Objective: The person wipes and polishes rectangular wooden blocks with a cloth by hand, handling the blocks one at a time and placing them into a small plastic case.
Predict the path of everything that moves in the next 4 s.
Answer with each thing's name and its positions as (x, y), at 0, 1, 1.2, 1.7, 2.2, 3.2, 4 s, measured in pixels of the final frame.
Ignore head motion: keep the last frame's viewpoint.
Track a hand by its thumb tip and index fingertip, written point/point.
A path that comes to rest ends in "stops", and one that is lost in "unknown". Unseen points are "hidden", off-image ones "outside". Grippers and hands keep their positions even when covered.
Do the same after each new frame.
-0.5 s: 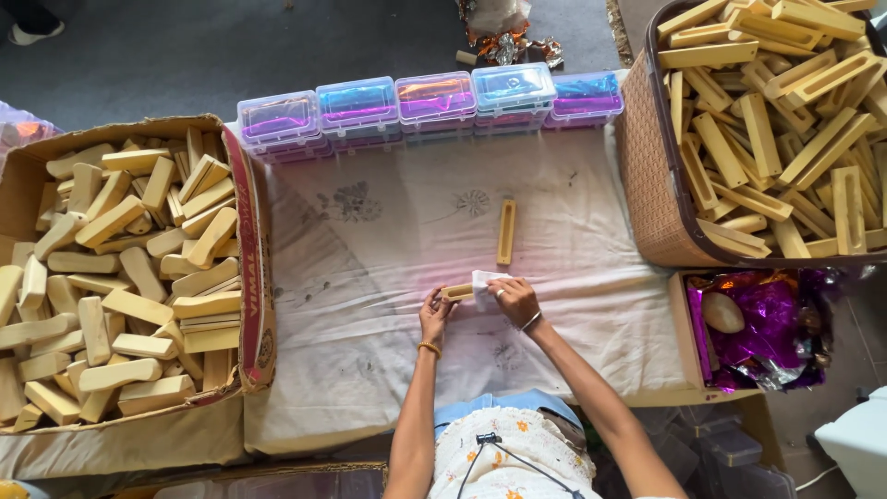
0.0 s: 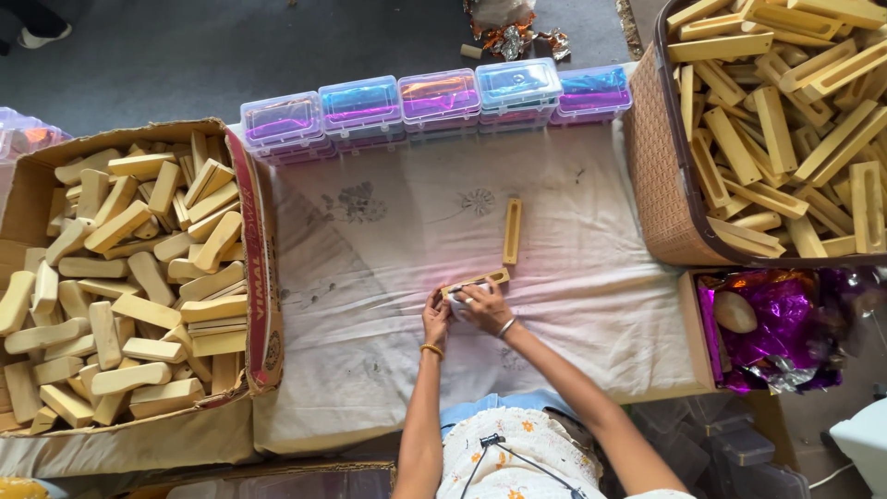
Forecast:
small white cloth: (468, 294) (449, 285) (494, 263) (451, 283) (455, 282) (479, 276) (486, 273)
left hand: (446, 294)/(442, 281) (423, 290)/(437, 283) (428, 289)/(439, 282) (422, 290)/(440, 280) (435, 288)/(444, 282) (452, 285)/(447, 268) (429, 278)/(434, 270)
right hand: (458, 311)/(459, 291) (444, 325)/(442, 286) (472, 302)/(486, 263) (446, 317)/(445, 280) (445, 315)/(448, 279) (469, 282)/(467, 265) (494, 268)/(499, 259)

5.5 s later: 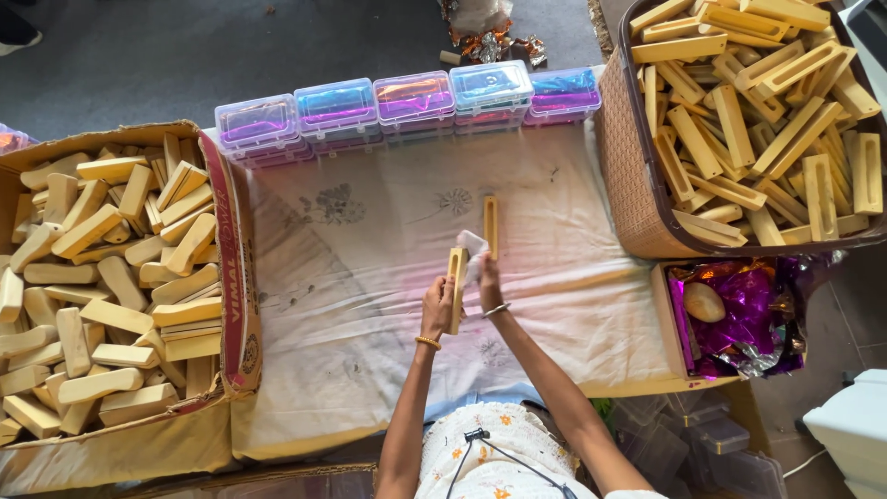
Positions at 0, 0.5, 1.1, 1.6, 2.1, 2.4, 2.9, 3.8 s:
slotted wooden block: (455, 290) (422, 292) (405, 283) (461, 306) (419, 278) (402, 283) (388, 294) (383, 281)
slotted wooden block: (491, 229) (491, 229) (491, 229) (491, 229) (491, 229) (491, 229) (497, 237) (458, 276)
small white cloth: (473, 254) (422, 277) (406, 296) (456, 262) (425, 297) (427, 322) (487, 250) (471, 279)
left hand: (451, 275)/(457, 284) (420, 277)/(432, 290) (403, 280)/(412, 264) (458, 282)/(456, 284) (407, 258)/(407, 271) (386, 259)/(389, 270) (378, 270)/(369, 265) (457, 296)/(440, 282)
right hand: (484, 253)/(468, 256) (418, 288)/(424, 258) (408, 301)/(398, 273) (462, 254)/(453, 244) (428, 285)/(420, 281) (429, 306)/(436, 317) (483, 266)/(485, 246) (472, 282)/(474, 272)

